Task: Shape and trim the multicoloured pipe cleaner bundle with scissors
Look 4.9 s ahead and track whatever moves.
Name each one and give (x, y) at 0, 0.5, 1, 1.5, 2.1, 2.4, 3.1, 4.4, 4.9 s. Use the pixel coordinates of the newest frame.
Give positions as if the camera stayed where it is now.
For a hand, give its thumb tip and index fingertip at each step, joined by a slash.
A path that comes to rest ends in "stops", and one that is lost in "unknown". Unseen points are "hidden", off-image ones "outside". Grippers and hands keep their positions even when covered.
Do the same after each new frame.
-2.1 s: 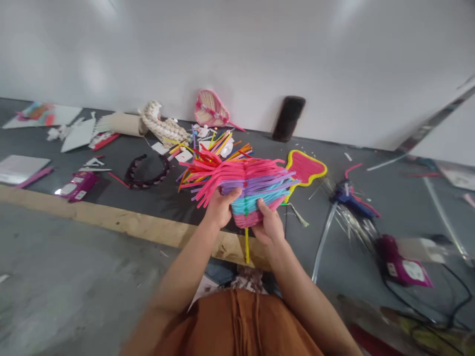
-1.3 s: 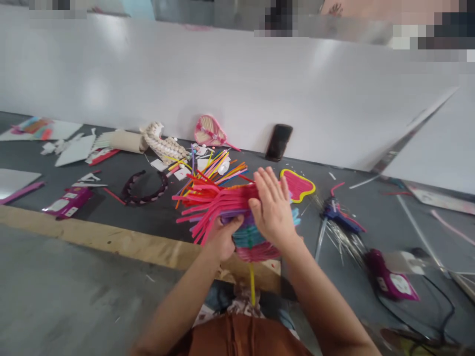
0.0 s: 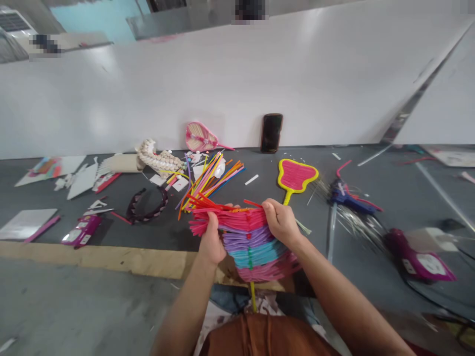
multicoloured woven pipe cleaner bundle: (249, 240) (255, 241) (269, 238) (264, 234) (258, 240) (257, 239) (255, 234) (246, 235) (248, 230)
left hand: (212, 208)/(228, 206) (250, 220)/(251, 213) (263, 210)/(262, 217) (256, 208)/(254, 216) (260, 212)/(253, 217) (261, 212)/(253, 216) (240, 204)/(243, 195) (230, 277)/(233, 264) (255, 251)/(244, 233)
right hand: (264, 200)/(265, 216) (268, 208)/(263, 214) (272, 205)/(273, 213) (286, 190)/(285, 190) (266, 227)/(273, 225) (264, 219)/(276, 220) (280, 211)/(259, 191) (259, 232)/(254, 216) (302, 211)/(279, 201)

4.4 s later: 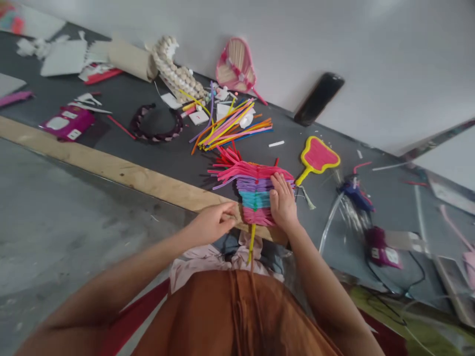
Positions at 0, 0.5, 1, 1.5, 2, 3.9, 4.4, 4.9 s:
multicoloured woven pipe cleaner bundle: (255, 190) (270, 182) (267, 221) (251, 220) (257, 213) (257, 202) (257, 197) (252, 202)
left hand: (236, 217)/(238, 209) (276, 201)/(261, 185) (238, 226)/(257, 208) (271, 212)/(268, 208) (277, 205)/(276, 206) (282, 192)/(281, 195) (275, 178)/(274, 186) (272, 195)/(255, 193)
right hand: (271, 189)/(267, 176) (335, 181)/(306, 167) (303, 205)/(277, 187) (272, 210)/(286, 184) (282, 204)/(277, 205) (273, 198)/(276, 189) (285, 183)/(279, 188) (281, 202)/(269, 189)

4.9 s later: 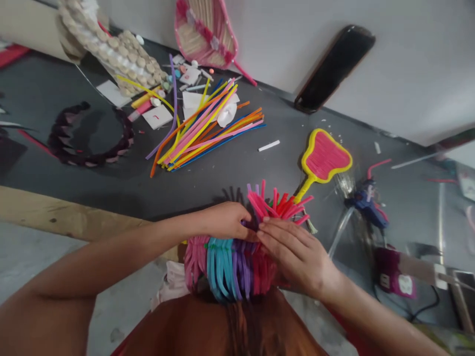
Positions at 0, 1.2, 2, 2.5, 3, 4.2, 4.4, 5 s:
multicoloured woven pipe cleaner bundle: (234, 255) (236, 252) (237, 250) (236, 258) (275, 238) (226, 230) (224, 234) (216, 224)
left hand: (261, 238)/(239, 233) (267, 234)/(240, 233) (247, 238)/(240, 234) (248, 256)/(254, 243) (227, 252)/(254, 226) (215, 271)/(221, 225) (203, 261)/(187, 229) (192, 245)/(176, 225)
right hand: (272, 255)/(255, 243) (266, 226)/(258, 218) (289, 228)/(278, 223) (263, 272)/(254, 233) (298, 259)/(277, 236) (243, 262)/(229, 239) (267, 237)/(258, 220) (208, 261)/(204, 241)

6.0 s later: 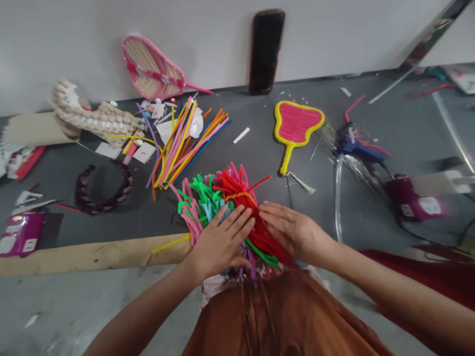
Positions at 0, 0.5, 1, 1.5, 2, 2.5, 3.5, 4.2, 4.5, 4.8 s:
multicoloured woven pipe cleaner bundle: (232, 216) (230, 212) (222, 204) (223, 205) (222, 213) (224, 217) (232, 216) (229, 214) (236, 207) (239, 208)
left hand: (251, 265)/(254, 219) (241, 273)/(253, 218) (242, 238)/(257, 215) (242, 229)/(265, 212) (242, 232)/(263, 214) (243, 238)/(265, 216) (258, 250)/(272, 228) (256, 249)/(269, 228) (256, 230)/(260, 203) (134, 127)/(209, 131)
right hand: (271, 227)/(255, 214) (275, 225)/(259, 216) outside outside (405, 209)/(372, 198) (340, 198)/(335, 183) unknown

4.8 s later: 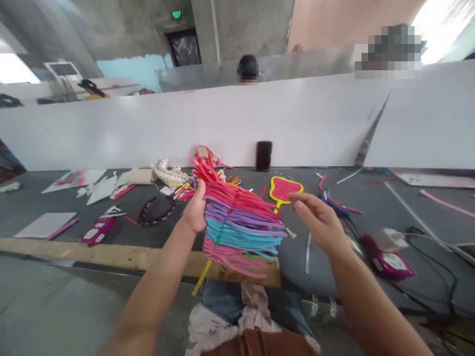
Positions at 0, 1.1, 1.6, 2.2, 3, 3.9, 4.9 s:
multicoloured woven pipe cleaner bundle: (236, 222) (247, 229) (246, 229) (242, 239) (239, 245) stops
left hand: (206, 175)/(228, 180) (243, 231)/(246, 225) (240, 231)/(242, 225) (240, 237)/(240, 233) (233, 220)/(237, 222) (228, 217)/(235, 218) (229, 217)/(236, 220)
right hand: (292, 202)/(284, 198) (251, 207)/(252, 209) (252, 227)/(252, 224) (248, 226)/(256, 231) (244, 208)/(243, 216) (249, 222)/(247, 231) (241, 214)/(241, 219)

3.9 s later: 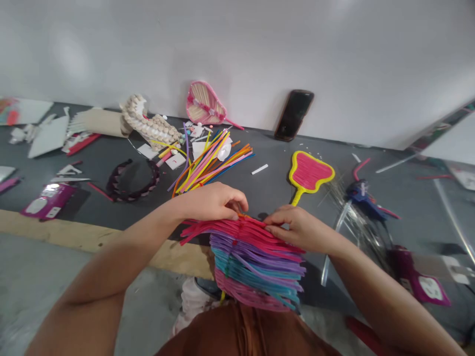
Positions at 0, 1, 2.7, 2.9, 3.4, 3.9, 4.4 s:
multicoloured woven pipe cleaner bundle: (249, 259) (251, 258) (249, 251) (255, 253) (251, 242) (251, 231) (253, 223)
bent pink pipe cleaner: (355, 170) (355, 170) hidden (380, 138) (286, 176) (277, 177) (289, 179)
left hand: (236, 217)/(245, 216) (236, 212)/(245, 215) (243, 204)/(247, 211) (247, 204)/(251, 211) (240, 196)/(246, 201) (242, 188)/(250, 193) (247, 182)/(249, 187)
right hand: (266, 227)/(260, 235) (255, 211)/(252, 215) unknown

